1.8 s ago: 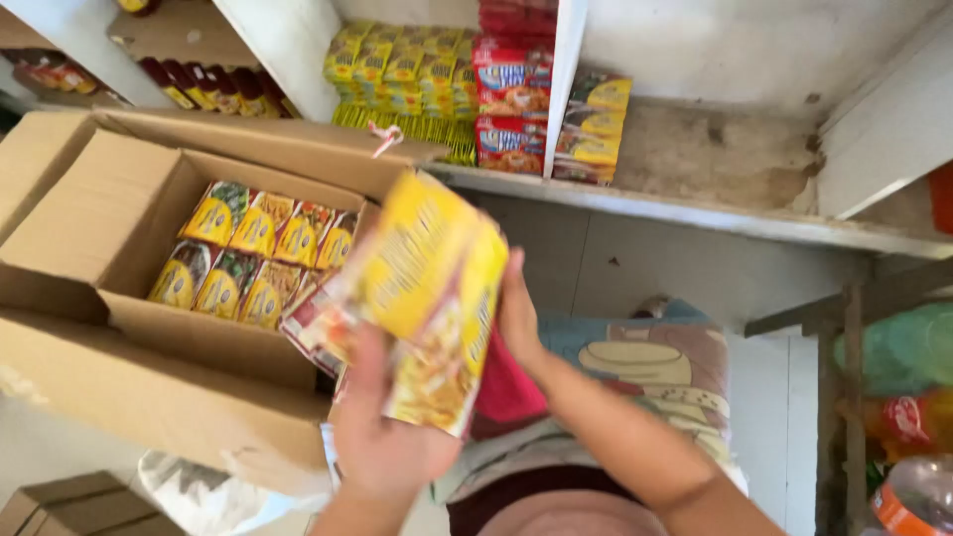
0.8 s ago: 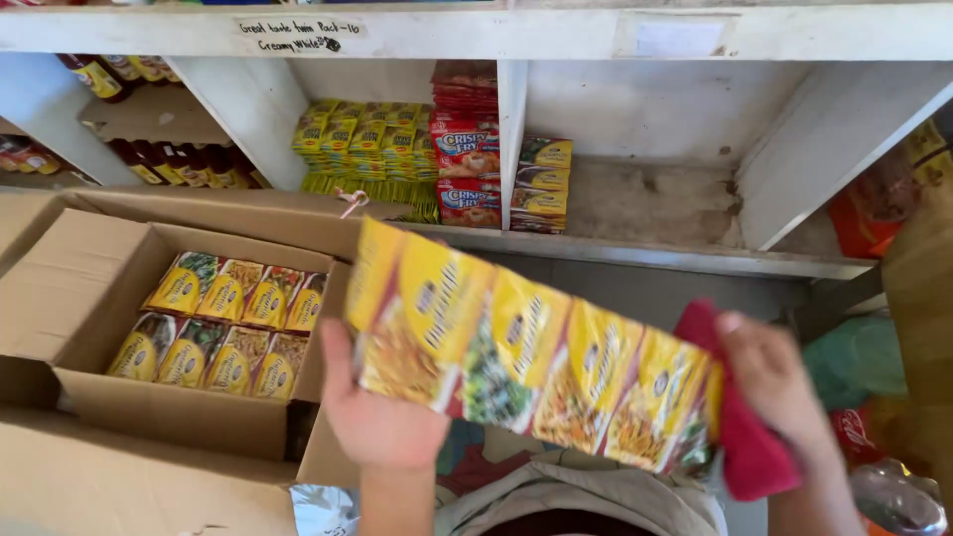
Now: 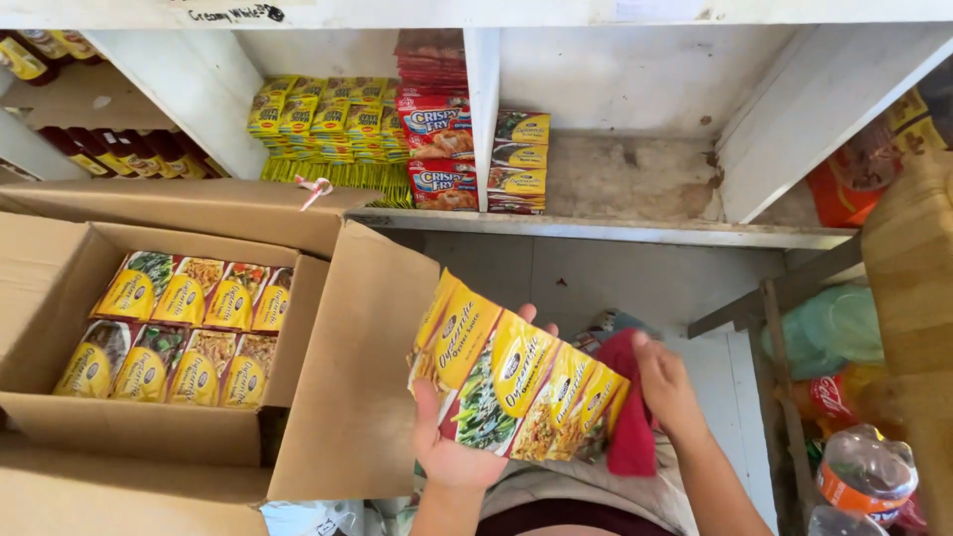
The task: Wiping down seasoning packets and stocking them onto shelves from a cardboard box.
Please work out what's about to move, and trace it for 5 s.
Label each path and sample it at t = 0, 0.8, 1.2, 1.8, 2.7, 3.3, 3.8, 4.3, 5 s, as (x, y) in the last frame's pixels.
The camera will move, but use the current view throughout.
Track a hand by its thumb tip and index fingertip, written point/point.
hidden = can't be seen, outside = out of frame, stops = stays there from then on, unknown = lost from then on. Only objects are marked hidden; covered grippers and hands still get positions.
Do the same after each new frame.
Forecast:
strip of yellow oyster sauce packets: (514, 380) (453, 365) (476, 377) (457, 369) (478, 371) (461, 341) (479, 356) (476, 341) (467, 352)
red cloth: (628, 405) (514, 345) (513, 347) (523, 358) (635, 314) (504, 320) (528, 336) (562, 354) (520, 342)
left hand: (406, 381)/(484, 307) (474, 384)/(500, 355) (478, 388)/(500, 359) (420, 382)/(469, 328) (417, 409)/(485, 310) (450, 356)/(501, 324) (453, 395)/(487, 326) (379, 392)/(470, 276) (439, 363)/(480, 322)
right hand: (641, 342)/(633, 362) (517, 362)/(505, 335) (541, 312)/(514, 280) (547, 323)/(525, 287) (726, 269)/(681, 245) (505, 372)/(487, 317) (525, 298)/(501, 260) (569, 270)/(544, 295) (495, 343)/(470, 302)

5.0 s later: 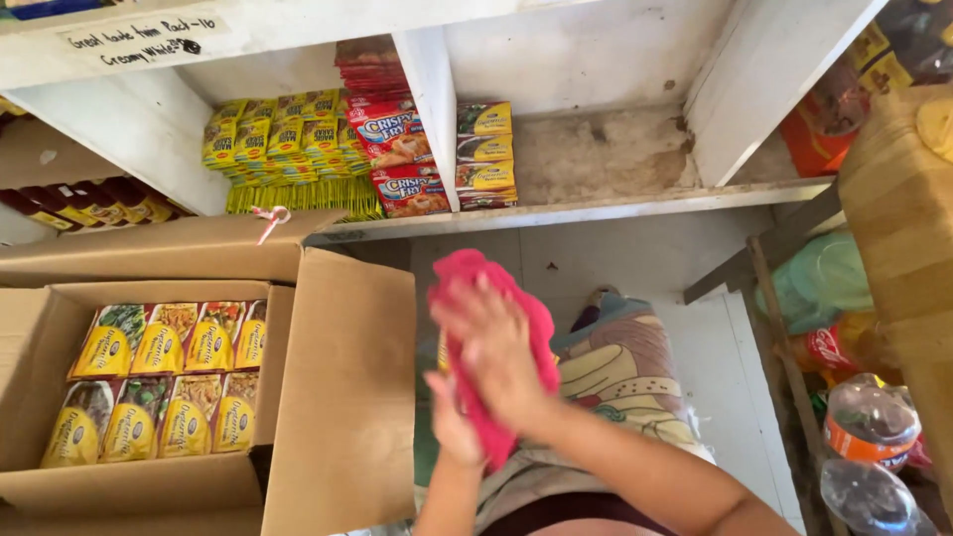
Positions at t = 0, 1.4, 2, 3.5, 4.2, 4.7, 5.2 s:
strip of yellow oyster sauce packets: (447, 357) (493, 377) hidden (499, 435) (446, 378) (437, 368) (459, 395)
red cloth: (494, 342) (595, 295) (491, 355) (507, 316) (488, 348) (491, 361) (573, 338)
left hand: (419, 374)/(458, 324) (394, 425)/(486, 318) (420, 373)/(471, 324) (410, 360)/(486, 316) (372, 407)/(439, 300) (370, 406)/(443, 309) (307, 404)/(444, 301)
right hand: (468, 349)/(440, 309) (645, 234)/(626, 244) (466, 421)/(447, 363) (484, 374)/(471, 329) (502, 361)/(481, 339) (478, 416)/(464, 413) (587, 287)/(563, 282)

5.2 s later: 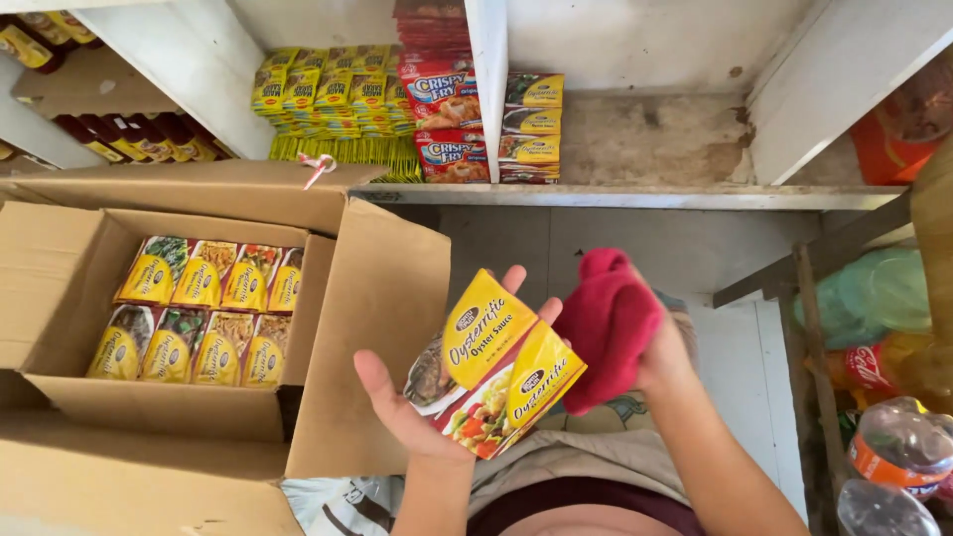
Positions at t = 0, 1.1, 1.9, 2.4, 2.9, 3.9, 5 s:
strip of yellow oyster sauce packets: (491, 366) (496, 297) (503, 367) (490, 319) (462, 346) (490, 343) (487, 361)
red cloth: (603, 328) (539, 340) (583, 327) (527, 368) (502, 333) (528, 291) (576, 353)
left hand: (344, 356)/(485, 272) (508, 358)/(511, 280) (389, 376)/(498, 287) (390, 399)/(508, 285) (407, 359)/(480, 305) (436, 341)/(496, 294) (368, 305)/(492, 251)
right hand: (625, 278)/(600, 270) (563, 309)/(544, 290) (619, 263)/(593, 284) (461, 455)/(429, 416) (500, 358)/(506, 286) (516, 315)/(525, 256) (587, 301)/(558, 309)

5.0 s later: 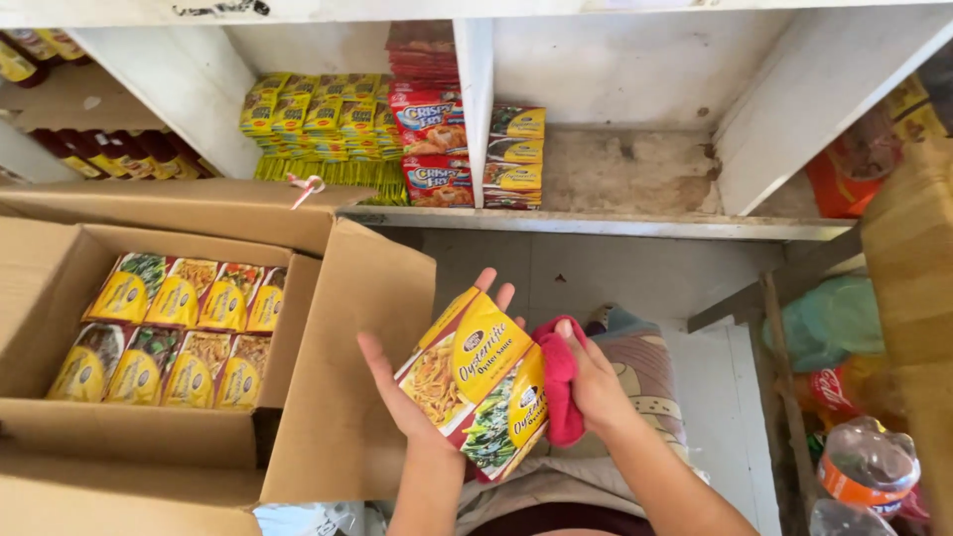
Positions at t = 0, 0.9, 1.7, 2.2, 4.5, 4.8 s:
strip of yellow oyster sauce packets: (476, 383) (491, 275) (513, 370) (516, 350) (513, 396) (512, 392)
red cloth: (560, 380) (542, 318) (555, 338) (564, 396) (582, 367) (544, 355)
left hand: (362, 326)/(484, 277) (451, 342)/(501, 298) (474, 364)/(507, 333) (504, 372)/(566, 363) (448, 451)/(509, 408) (458, 405)/(511, 369)
right hand: (571, 329)/(543, 336) (489, 390)/(495, 350) (559, 345)/(524, 346) (598, 330)/(556, 339) (566, 347)/(550, 296) (552, 335)/(542, 300)

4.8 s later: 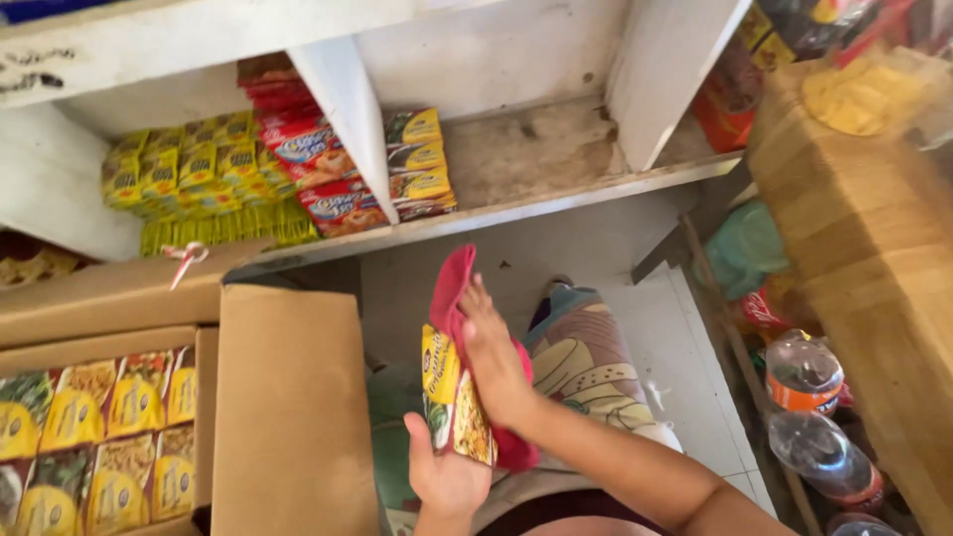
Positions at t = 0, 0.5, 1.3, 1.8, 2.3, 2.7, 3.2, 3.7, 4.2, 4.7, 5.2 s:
strip of yellow oyster sauce packets: (453, 395) (414, 337) (460, 391) (443, 388) (429, 390) (444, 391) (420, 365) (424, 383) (431, 381) (459, 321) (305, 435)
red cloth: (474, 350) (443, 373) (506, 366) (505, 318) (470, 371) (553, 320) (449, 403) (457, 376) (506, 397) (494, 356) (377, 424)
left hand: (398, 425)/(448, 371) (357, 409)/(421, 361) (418, 424)/(449, 364) (432, 414)/(443, 360) (377, 401)/(418, 354) (362, 405)/(413, 359) (375, 418)/(426, 363) (407, 405)/(434, 362) (382, 399)/(407, 351) (418, 392)/(464, 363) (259, 514)/(302, 367)
right hand: (475, 329)/(460, 294) (441, 436)/(430, 422) (478, 301)/(480, 296) (516, 322)/(511, 303) (476, 408)/(470, 394) (569, 328)/(545, 313) (439, 467)/(426, 420) (461, 369)/(437, 328) (494, 370)/(505, 318) (495, 335)/(493, 302) (337, 404)/(318, 390)

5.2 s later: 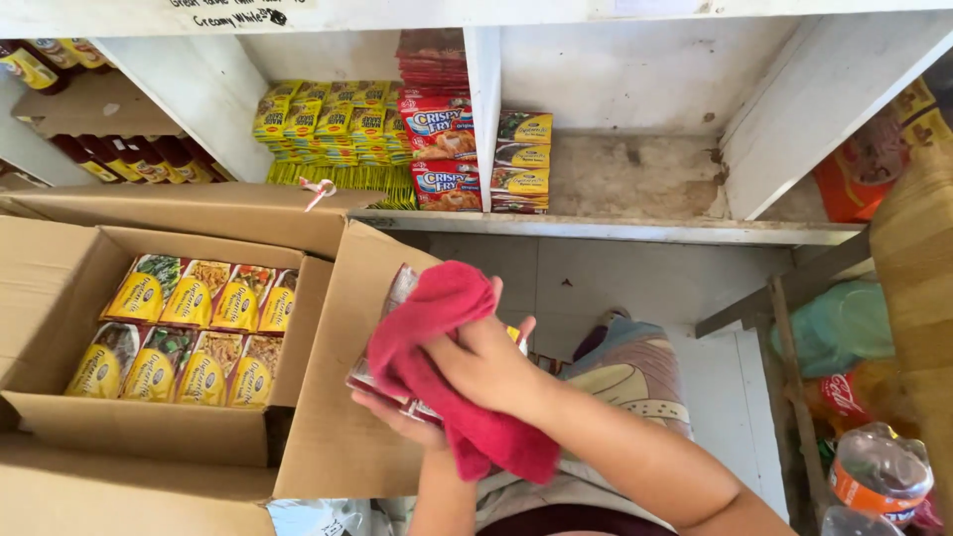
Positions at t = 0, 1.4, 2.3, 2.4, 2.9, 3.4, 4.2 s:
strip of yellow oyster sauce packets: (402, 350) (468, 422) (472, 367) (468, 340) (462, 392) (463, 370) (408, 333)
red cloth: (454, 365) (458, 370) (491, 359) (453, 412) (467, 343) (501, 357) (451, 351)
left hand: (355, 402)/(409, 292) (420, 382)/(452, 338) (434, 360)/(452, 303) (415, 352)/(444, 308) (429, 372)/(450, 336) (428, 350)/(455, 293) (406, 351)/(413, 294)
right hand: (425, 337)/(411, 320) (449, 346)/(442, 284) (470, 312)/(494, 249) (444, 418)/(446, 342) (462, 302)/(436, 260) (502, 321)/(488, 286) (448, 363)/(410, 318)

